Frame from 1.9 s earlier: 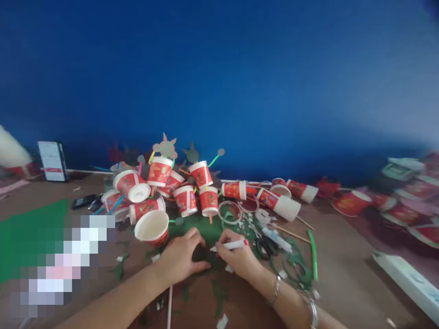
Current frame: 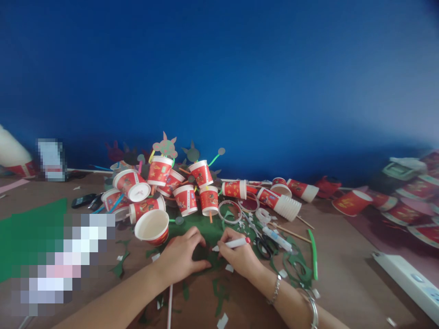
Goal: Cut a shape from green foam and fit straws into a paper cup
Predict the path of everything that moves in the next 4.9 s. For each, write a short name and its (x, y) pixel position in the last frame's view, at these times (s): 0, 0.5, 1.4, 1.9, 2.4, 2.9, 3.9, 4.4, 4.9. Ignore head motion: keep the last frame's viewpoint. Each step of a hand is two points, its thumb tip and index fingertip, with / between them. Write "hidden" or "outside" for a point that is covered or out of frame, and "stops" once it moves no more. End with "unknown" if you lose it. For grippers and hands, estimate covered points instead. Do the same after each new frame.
right hand: (220, 244)/(224, 249) (220, 244)/(223, 250) (220, 243)/(223, 248) (219, 244)/(223, 250) (219, 244)/(222, 251) (218, 245)/(221, 249) (220, 242)/(224, 249) (224, 235)/(224, 239) (221, 237)/(221, 242)

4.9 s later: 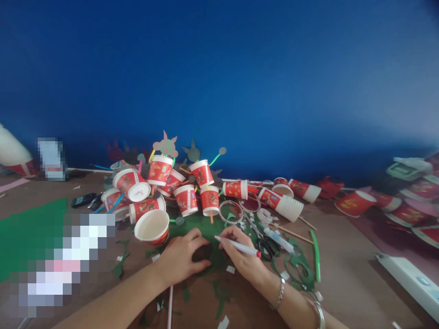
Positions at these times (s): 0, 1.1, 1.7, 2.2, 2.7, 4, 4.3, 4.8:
right hand: (222, 238)/(222, 243) (220, 245)/(226, 252) (218, 245)/(223, 252) (219, 246)/(224, 253) (221, 248)/(226, 254) stops

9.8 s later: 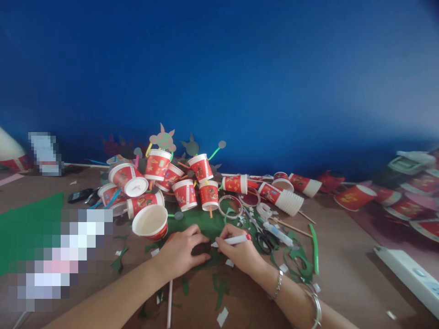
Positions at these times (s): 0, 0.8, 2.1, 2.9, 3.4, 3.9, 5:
left hand: (208, 257)/(210, 244) (208, 257)/(209, 243) (207, 257)/(207, 241) (206, 256)/(206, 240) (203, 251)/(203, 230) (196, 234)/(199, 235) (197, 231)/(200, 237)
right hand: (218, 239)/(223, 245) (220, 240)/(224, 246) (220, 239)/(225, 244) (221, 238)/(226, 244) (221, 231)/(226, 238) (222, 228)/(221, 233) (212, 236)/(216, 242)

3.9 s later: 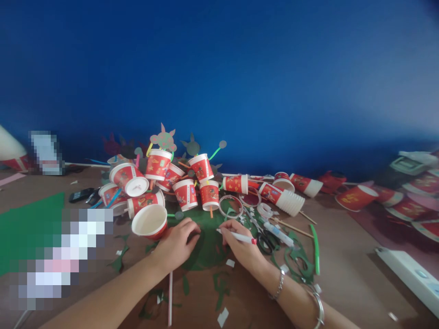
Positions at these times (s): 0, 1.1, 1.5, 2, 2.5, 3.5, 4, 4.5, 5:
white marker with red end: (237, 236) (226, 235) (222, 246) (221, 248) (221, 248) (222, 245) (224, 245) stops
right hand: (223, 228)/(221, 233) (213, 236)/(217, 242) (209, 244)/(211, 252) (208, 247)/(211, 254) (208, 249)/(210, 254) (210, 244)/(212, 250) (213, 244)/(215, 250) stops

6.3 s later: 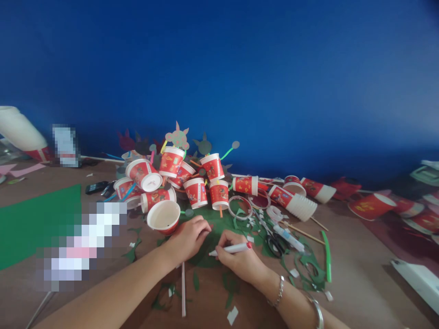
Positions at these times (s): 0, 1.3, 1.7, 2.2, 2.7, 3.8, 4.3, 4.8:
white marker with red end: (232, 249) (241, 236) (241, 239) (239, 241) (239, 241) (242, 239) stops
right hand: (219, 248)/(222, 253) (226, 229)/(227, 237) (226, 235)/(233, 242) (225, 238)/(232, 245) (225, 237)/(231, 245) (230, 235)/(236, 242) (232, 237)/(237, 242) (231, 239)/(237, 244)

